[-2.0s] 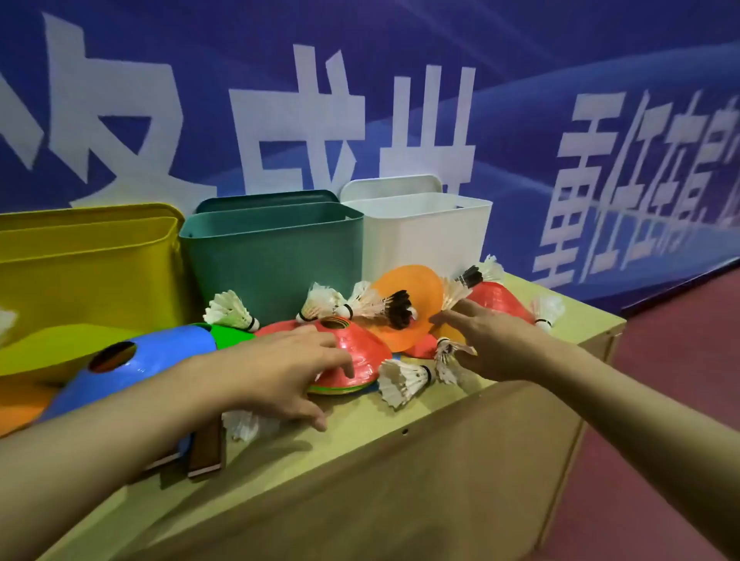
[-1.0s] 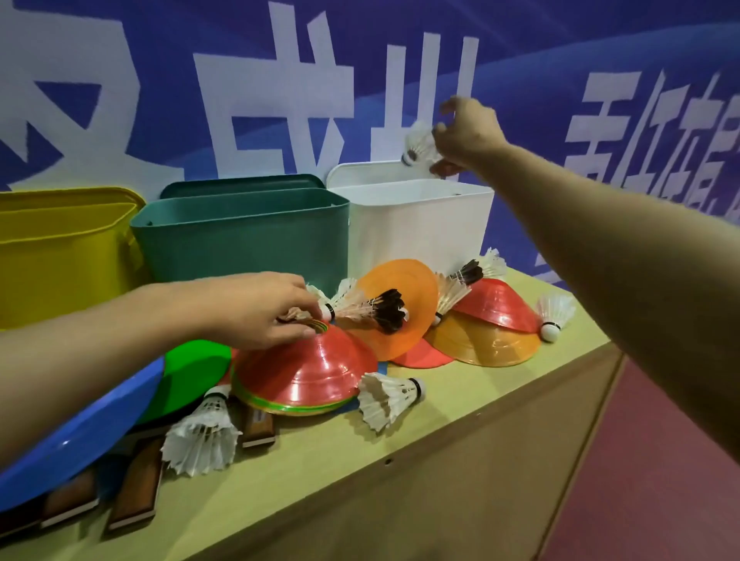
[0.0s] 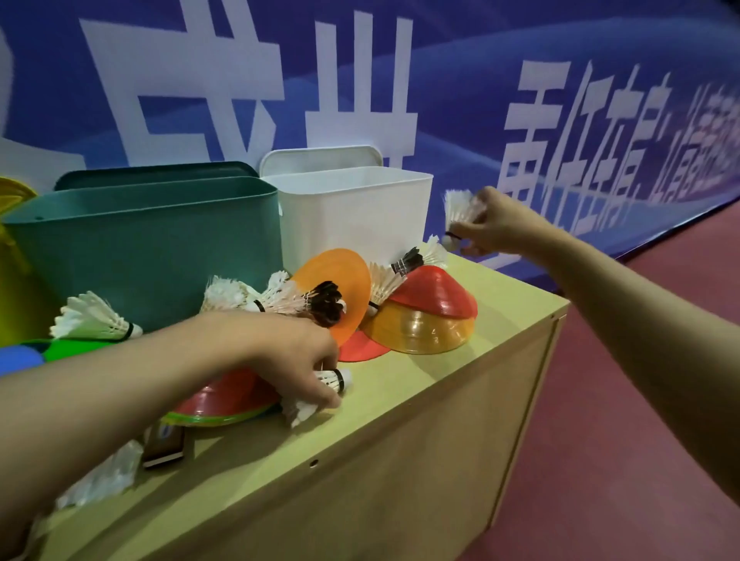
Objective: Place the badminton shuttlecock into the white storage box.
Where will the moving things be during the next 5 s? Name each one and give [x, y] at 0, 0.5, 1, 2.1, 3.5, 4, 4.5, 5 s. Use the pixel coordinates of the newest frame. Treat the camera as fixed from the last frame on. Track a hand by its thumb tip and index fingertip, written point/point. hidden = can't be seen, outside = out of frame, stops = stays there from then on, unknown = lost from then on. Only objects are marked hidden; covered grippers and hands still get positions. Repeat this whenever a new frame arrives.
white shuttlecock: [460, 215] [341, 135] hidden hidden hidden hidden hidden hidden
white shuttlecock: [320, 389] [334, 355] [326, 185] hidden hidden hidden hidden hidden
black shuttlecock: [406, 264] [406, 264] [406, 264] [421, 258] hidden hidden hidden hidden
white shuttlecock: [431, 251] [431, 251] [431, 251] [431, 251] [437, 255] [403, 139] hidden hidden
white shuttlecock: [382, 286] [382, 286] [382, 286] [382, 286] [382, 286] [382, 286] [382, 286] [406, 151]
left hand: [342, 402]/[323, 379] [349, 370]/[335, 352] [339, 190]/[336, 171] [404, 272]/[404, 257] [433, 256]/[450, 243] [400, 127]/[403, 122] [430, 260]/[407, 263] [407, 153]/[393, 148]
right hand: [452, 226]/[470, 208] [342, 138]/[362, 108] [472, 276]/[475, 267] [482, 275]/[479, 269] [490, 271]/[479, 270] [480, 273]/[476, 272] stops

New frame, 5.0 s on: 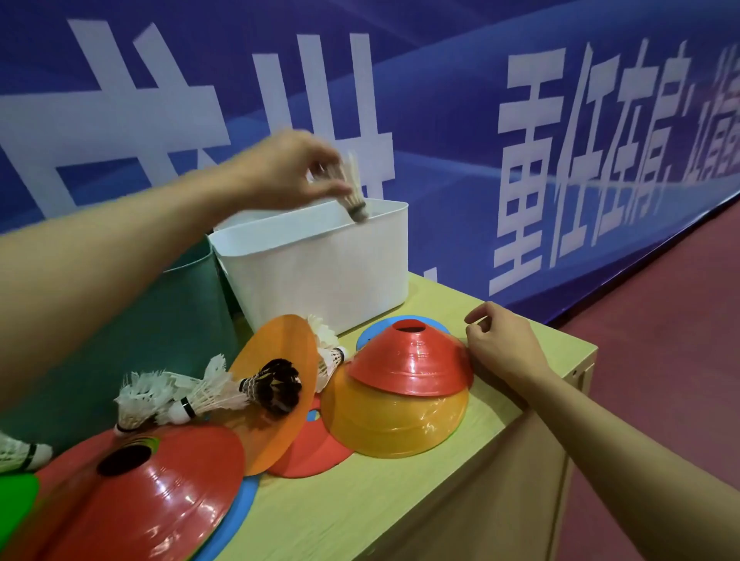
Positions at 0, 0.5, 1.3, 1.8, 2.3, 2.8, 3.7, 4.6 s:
white shuttlecock: [327, 356] [327, 356] [327, 356] [330, 367] [357, 336] [367, 241] hidden hidden
black shuttlecock: [273, 386] [273, 386] [273, 386] [273, 386] [273, 386] [273, 386] [273, 386] [242, 353]
white shuttlecock: [140, 400] [140, 400] [140, 400] [140, 400] [140, 400] [140, 400] [140, 400] [130, 412]
left hand: [350, 192]/[334, 187] [375, 277]/[366, 277] [329, 381]/[315, 341] [319, 386]/[318, 353] [356, 313]/[356, 307] [366, 224]/[348, 210] [199, 374]/[219, 325] [112, 433]/[128, 404]
right hand: [472, 322]/[469, 317] [472, 323]/[465, 325] [473, 322]/[464, 326] [474, 321]/[464, 325] [475, 322]/[462, 329] [474, 322]/[461, 330] [452, 319]/[438, 323] [239, 342]/[226, 340]

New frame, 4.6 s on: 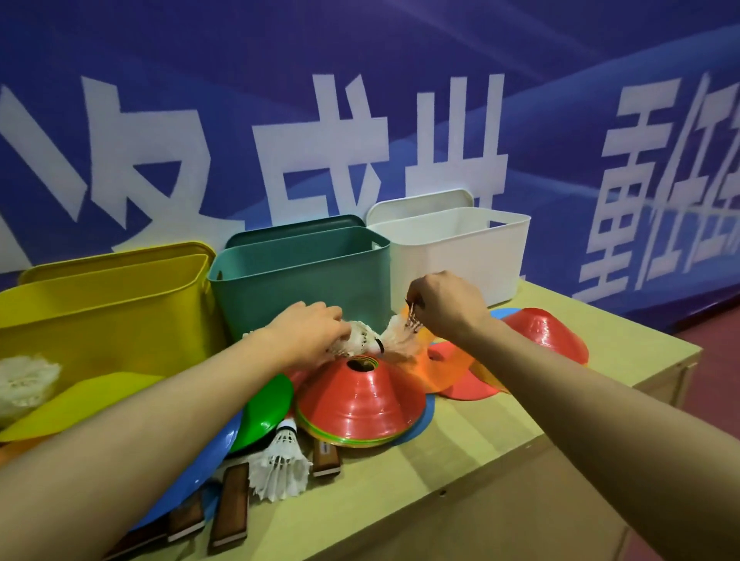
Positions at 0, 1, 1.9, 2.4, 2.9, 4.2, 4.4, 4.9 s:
white shuttlecock: [338, 344] [406, 199] hidden hidden hidden hidden hidden hidden
white shuttlecock: [361, 339] [361, 339] [361, 339] [356, 340] [354, 326] hidden hidden hidden
white shuttlecock: [258, 358] [258, 358] [258, 358] [262, 356] [285, 333] hidden hidden hidden
left hand: [343, 351]/[345, 337] [403, 194]/[403, 186] [284, 262]/[327, 263] [259, 339]/[267, 328] [271, 343]/[296, 330] [406, 229]/[436, 200] [338, 285]/[370, 250] outside/[61, 367]
right hand: [424, 304]/[411, 302] [391, 339]/[388, 312] [420, 208]/[409, 191] [377, 325]/[360, 327] [372, 321]/[375, 318] [459, 270]/[475, 264] [400, 291]/[411, 282] [165, 397]/[149, 358]

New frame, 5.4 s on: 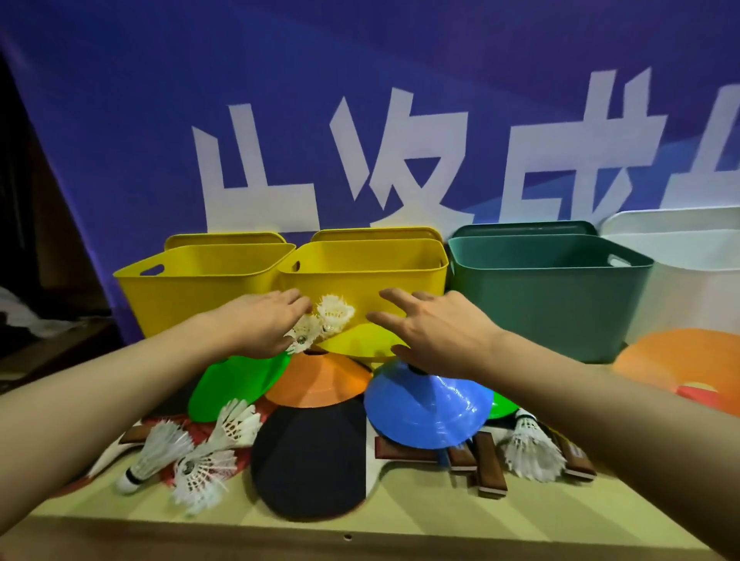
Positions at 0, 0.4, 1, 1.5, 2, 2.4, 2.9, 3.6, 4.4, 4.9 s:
white shuttlecock: [533, 448] [533, 448] [533, 448] [533, 448] [533, 448] [533, 448] [533, 448] [541, 437] [584, 394] [713, 300]
white shuttlecock: [334, 313] [329, 311] [351, 302] [482, 289] [700, 211] hidden hidden hidden hidden hidden
white shuttlecock: [304, 331] [301, 326] [306, 310] [393, 284] [571, 247] [711, 190] hidden hidden hidden hidden
white shuttlecock: hidden hidden [328, 325] [328, 325] [328, 325] [328, 325] [328, 325] [328, 325] [340, 314] [549, 274]
left hand: [296, 340]/[311, 309] [307, 361]/[310, 346] [288, 332]/[313, 304] [367, 286]/[407, 281] [566, 243]/[576, 242] [688, 184]/[708, 189] [593, 265]/[621, 268] [325, 314]/[348, 289] [344, 314]/[343, 309] [556, 267]/[535, 265]
right hand: [388, 348]/[367, 307] [325, 346]/[317, 324] [359, 337]/[352, 319] [517, 330]/[497, 317] [722, 233]/[699, 219] outside/[731, 283] [624, 367]/[612, 356] [544, 415]/[549, 416] [595, 362]/[576, 358] [735, 271]/[728, 268]

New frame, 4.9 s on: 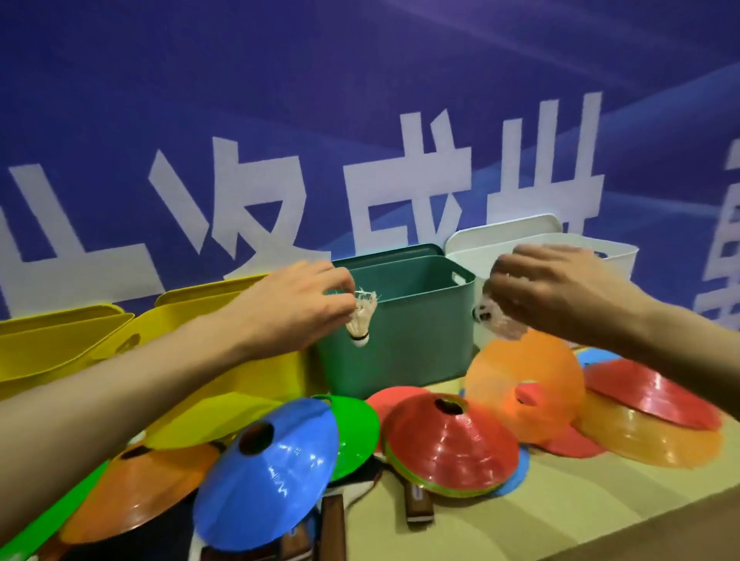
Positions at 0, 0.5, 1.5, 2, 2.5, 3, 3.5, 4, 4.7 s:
white shuttlecock: [360, 317] [497, 231] hidden hidden hidden hidden hidden hidden hidden
white shuttlecock: [118, 434] [118, 434] [118, 434] [118, 434] [118, 434] [102, 434] [129, 400] [184, 416] [418, 349]
white shuttlecock: outside outside outside outside outside outside outside outside [287, 358]
left hand: [354, 313]/[346, 310] [496, 221]/[486, 223] [45, 444]/[68, 422] outside outside outside outside/[21, 533] outside [285, 354]/[289, 347]
right hand: [499, 291]/[497, 288] [551, 233]/[553, 241] [205, 404]/[206, 391] [98, 418]/[102, 403] [98, 452]/[95, 427] [86, 436]/[88, 422] [115, 403]/[125, 384] [186, 413]/[190, 398] [440, 357]/[449, 344]

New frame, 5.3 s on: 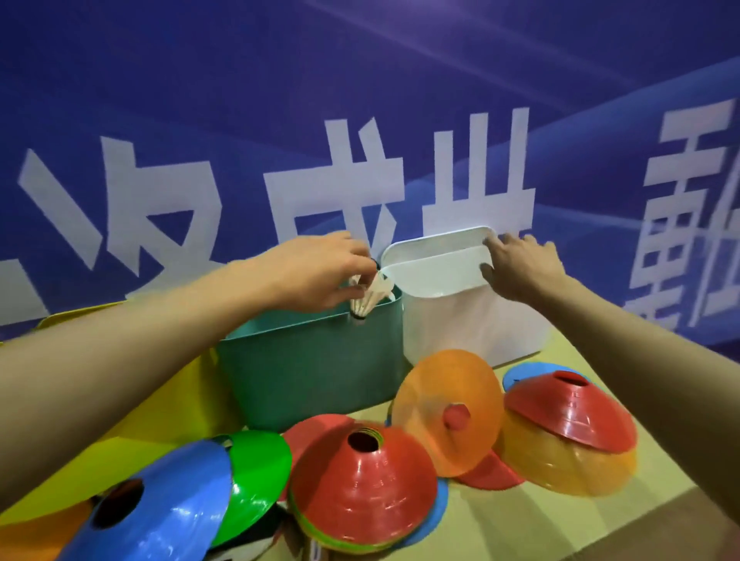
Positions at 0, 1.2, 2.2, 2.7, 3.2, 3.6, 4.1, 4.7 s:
white shuttlecock: outside outside outside [356, 289] hidden hidden hidden hidden
white shuttlecock: outside outside [182, 461] [484, 253] hidden hidden hidden hidden
left hand: [367, 293]/[369, 283] outside outside [345, 298]/[348, 290] [438, 320]/[452, 254] [4, 541]/[74, 414] outside outside
right hand: [481, 267]/[490, 245] outside [135, 450]/[166, 429] [485, 248]/[491, 239] [490, 328]/[493, 280] [166, 454]/[196, 395] outside outside

